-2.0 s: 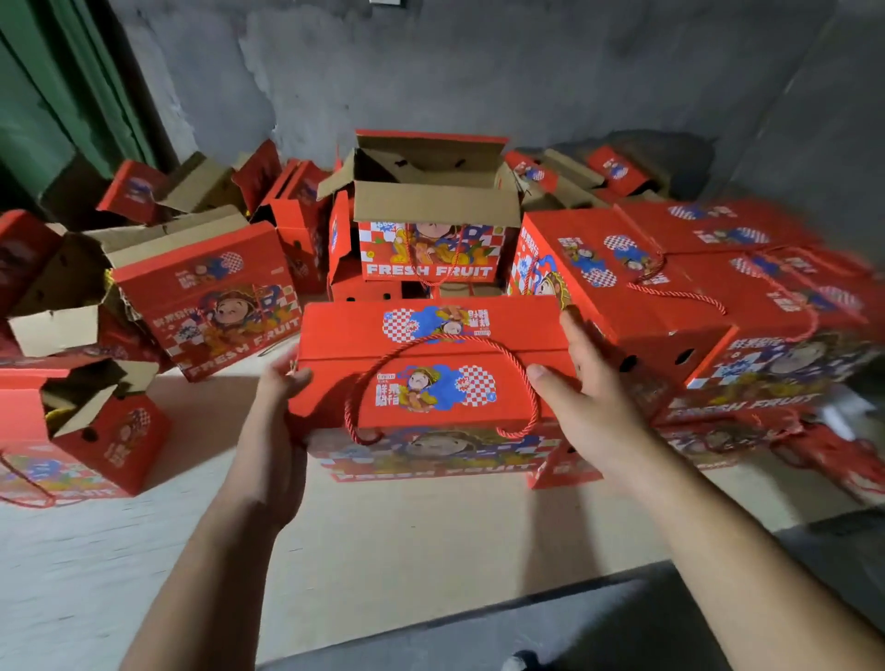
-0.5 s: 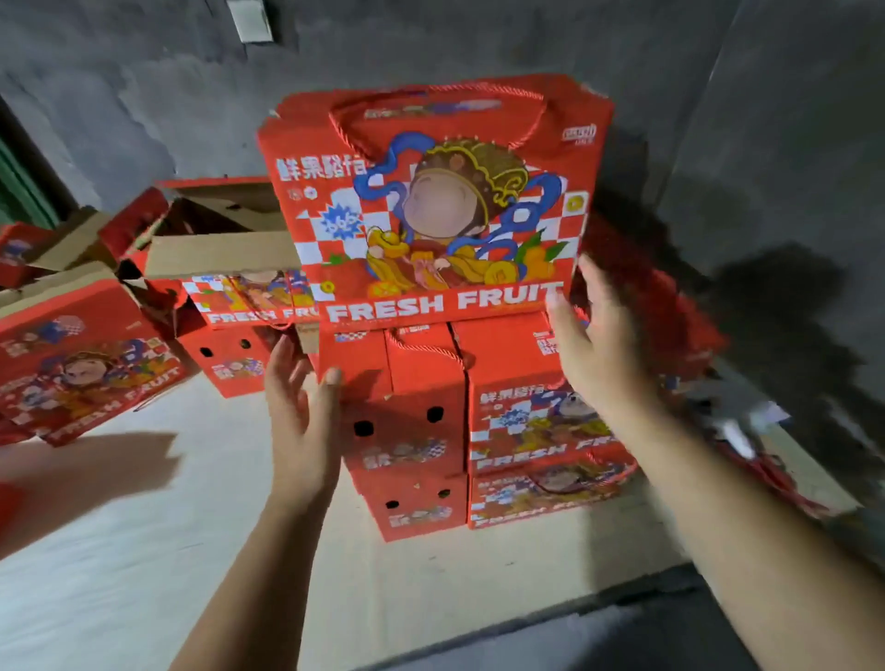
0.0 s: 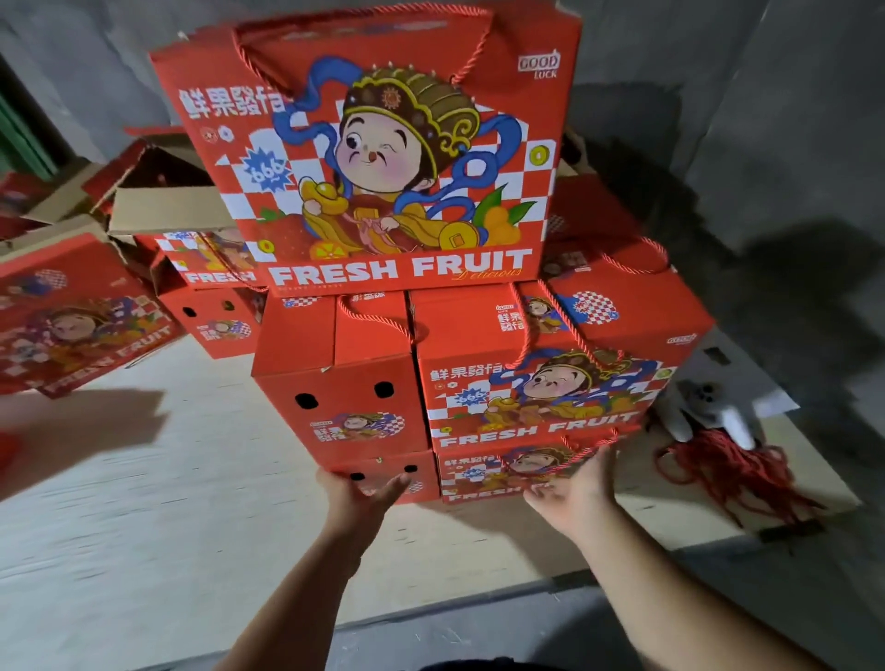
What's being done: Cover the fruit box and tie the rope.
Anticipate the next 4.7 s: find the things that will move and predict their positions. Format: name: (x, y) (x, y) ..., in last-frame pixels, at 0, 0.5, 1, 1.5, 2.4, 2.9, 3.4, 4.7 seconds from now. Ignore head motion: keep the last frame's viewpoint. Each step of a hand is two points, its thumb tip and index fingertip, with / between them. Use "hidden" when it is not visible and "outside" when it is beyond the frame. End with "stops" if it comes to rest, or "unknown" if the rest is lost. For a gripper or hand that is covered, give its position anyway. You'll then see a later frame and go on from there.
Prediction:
red fruit gift box with rope handles: (387, 152) (388, 156) (394, 143) (401, 133) (387, 168) stops
red fruit gift box with rope handles: (7, 450) (7, 450) (7, 450) (7, 450) (7, 450) (7, 450) outside (304, 506)
red fruit gift box with rope handles: (343, 376) (344, 384) (347, 365) (348, 346) (343, 328) stops
red fruit gift box with rope handles: (553, 360) (561, 357) (556, 337) (552, 315) (528, 316) stops
red fruit gift box with rope handles: (387, 479) (387, 480) (386, 462) (383, 444) (377, 423) stops
red fruit gift box with rope handles: (519, 470) (510, 469) (509, 448) (509, 433) (519, 411) stops
red fruit gift box with rope handles: (588, 210) (598, 215) (592, 200) (589, 192) hidden hidden hidden hidden
left hand: (408, 477)/(363, 453) (415, 466)/(379, 457) (412, 445)/(380, 438) (409, 429)/(385, 424) (338, 456)/(350, 450) outside outside (75, 525)/(119, 507)
right hand: (606, 427)/(557, 434) (599, 433)/(557, 440) (584, 413)/(544, 424) (567, 404)/(540, 425) (356, 450)/(347, 452) outside outside (303, 547)/(307, 546)

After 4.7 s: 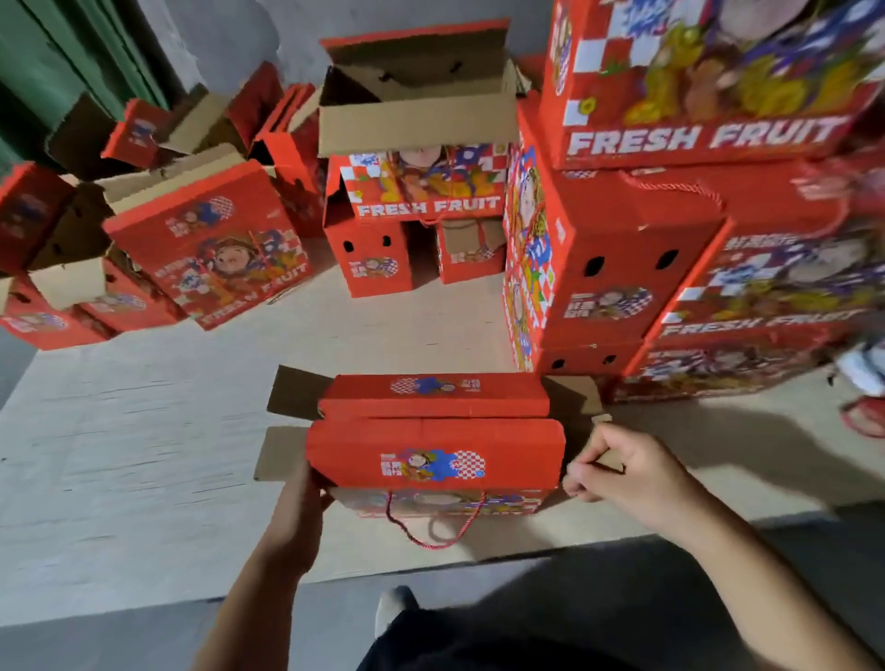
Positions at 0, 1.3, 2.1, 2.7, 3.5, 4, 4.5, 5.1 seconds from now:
red fruit gift box with rope handles: (436, 445) (794, 466) (757, 459) (777, 463) (754, 449) (747, 441) (769, 447) (755, 448)
left hand: (315, 444)/(347, 431) (695, 486)/(664, 482) (667, 414)/(649, 380) (652, 404)/(625, 351) (632, 401)/(621, 371) (741, 498)/(687, 410) (752, 507)/(692, 383) (731, 496)/(693, 390)
right hand: (571, 473)/(580, 472) (823, 443)/(836, 360) outside outside/(856, 419) (805, 500)/(809, 412) (803, 497)/(801, 411) (788, 492)/(838, 377) (764, 499)/(802, 384)

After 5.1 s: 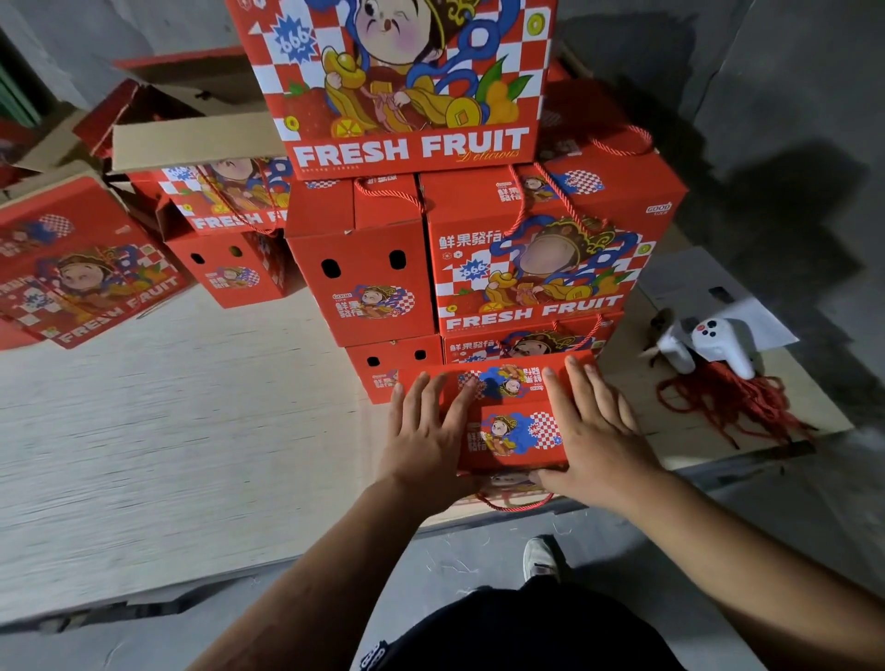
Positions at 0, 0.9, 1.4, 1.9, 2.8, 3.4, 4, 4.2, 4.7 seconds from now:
red fruit gift box with rope handles: (505, 426) (538, 475) (532, 437) (539, 440) (529, 436) stops
left hand: (495, 473)/(466, 377) (557, 513)/(542, 556) (523, 465)/(498, 428) (522, 489)/(493, 418) (529, 481)/(493, 392) (528, 486)/(484, 420) (549, 473)/(485, 402) (531, 498)/(476, 431) (523, 494)/(489, 396)
right hand: (524, 473)/(554, 365) (505, 425)/(508, 362) (526, 411)/(512, 358) (525, 400)/(504, 363) (553, 489)/(560, 387) (564, 494)/(573, 412) (563, 495)/(567, 412) (560, 498)/(571, 419) (547, 485)/(558, 375)

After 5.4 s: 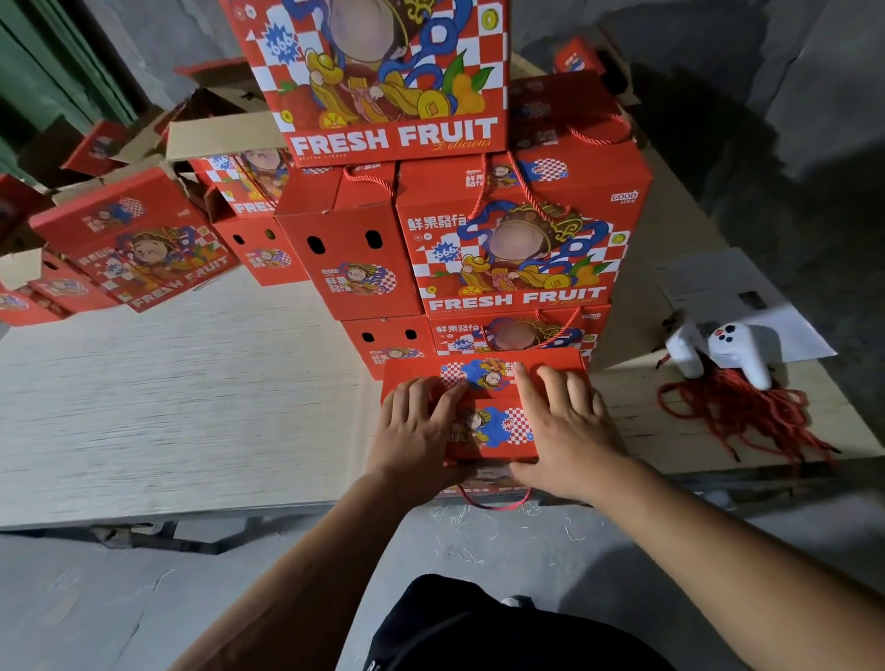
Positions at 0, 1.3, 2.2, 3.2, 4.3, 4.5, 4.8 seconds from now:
left hand: (478, 465)/(456, 381) (469, 457)/(425, 382) (501, 473)/(476, 387) (409, 375)/(417, 381) (419, 375)/(415, 376) (416, 375)/(411, 381) (422, 380)/(389, 355)
right hand: (503, 469)/(526, 361) (508, 453)/(528, 373) (487, 468)/(503, 379) (552, 368)/(567, 359) (545, 324)/(552, 350) (490, 350)/(514, 363) (474, 398)/(478, 396)

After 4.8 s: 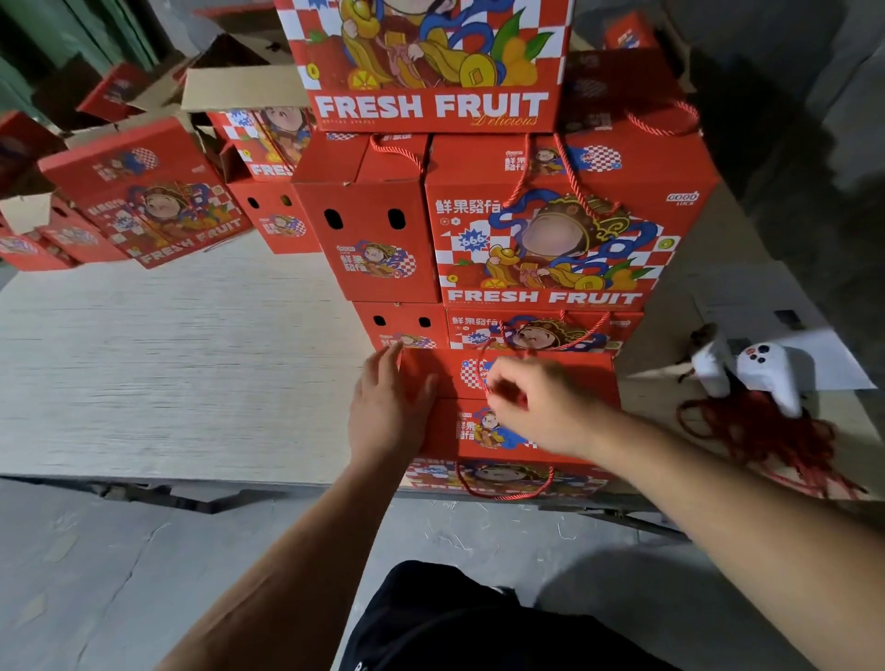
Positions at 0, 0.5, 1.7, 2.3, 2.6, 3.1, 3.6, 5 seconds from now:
red fruit gift box with rope handles: (509, 422) (513, 423) (436, 411) (333, 401) (291, 331) (324, 258) (316, 276) (316, 276)
red fruit gift box with rope handles: (149, 191) (149, 191) (149, 191) (149, 191) (149, 191) (149, 191) (149, 191) (153, 238)
left hand: (433, 374)/(400, 344) (442, 386)/(459, 361) (334, 382)/(283, 378) (292, 399)/(295, 391) (263, 333)/(256, 306) (295, 248)/(301, 230) (173, 228)/(190, 218) (80, 271)/(80, 266)
right hand: (487, 401)/(491, 400) (522, 458)/(522, 437) (408, 259)/(417, 305) (366, 419)/(382, 401) (316, 359)/(339, 330) (290, 324)/(302, 288) (182, 257)/(184, 223) (181, 248)/(178, 238)

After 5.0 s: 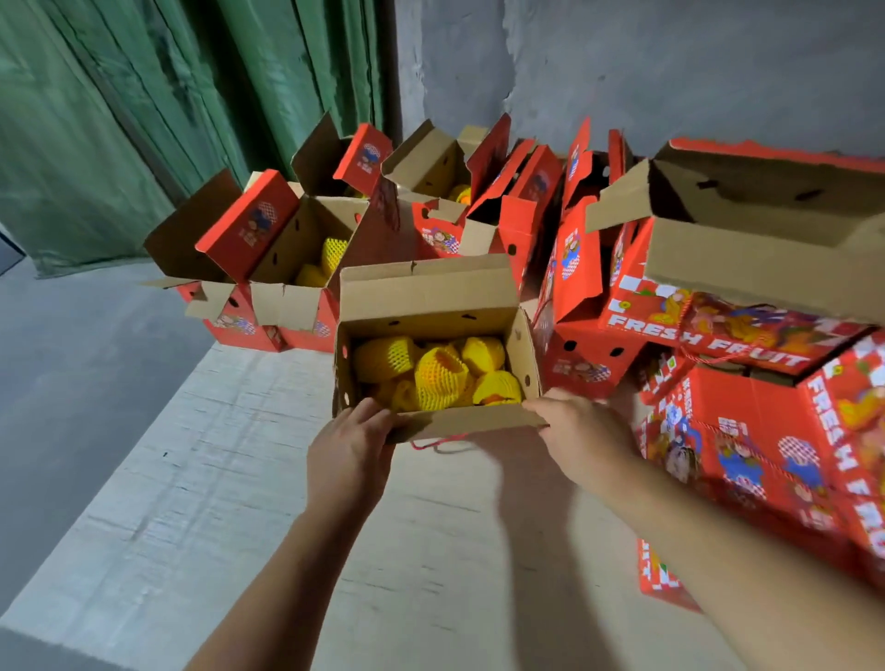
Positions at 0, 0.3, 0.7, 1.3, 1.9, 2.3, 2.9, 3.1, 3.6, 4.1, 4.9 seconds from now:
red fruit gift box with rope handles: (436, 367) (462, 440) (528, 576) outside outside outside outside outside outside outside outside
left hand: (399, 435)/(400, 429) (419, 559)/(428, 537) outside outside outside outside outside outside outside outside outside
right hand: (539, 428)/(523, 406) (577, 554)/(558, 524) outside outside outside outside outside outside outside outside outside

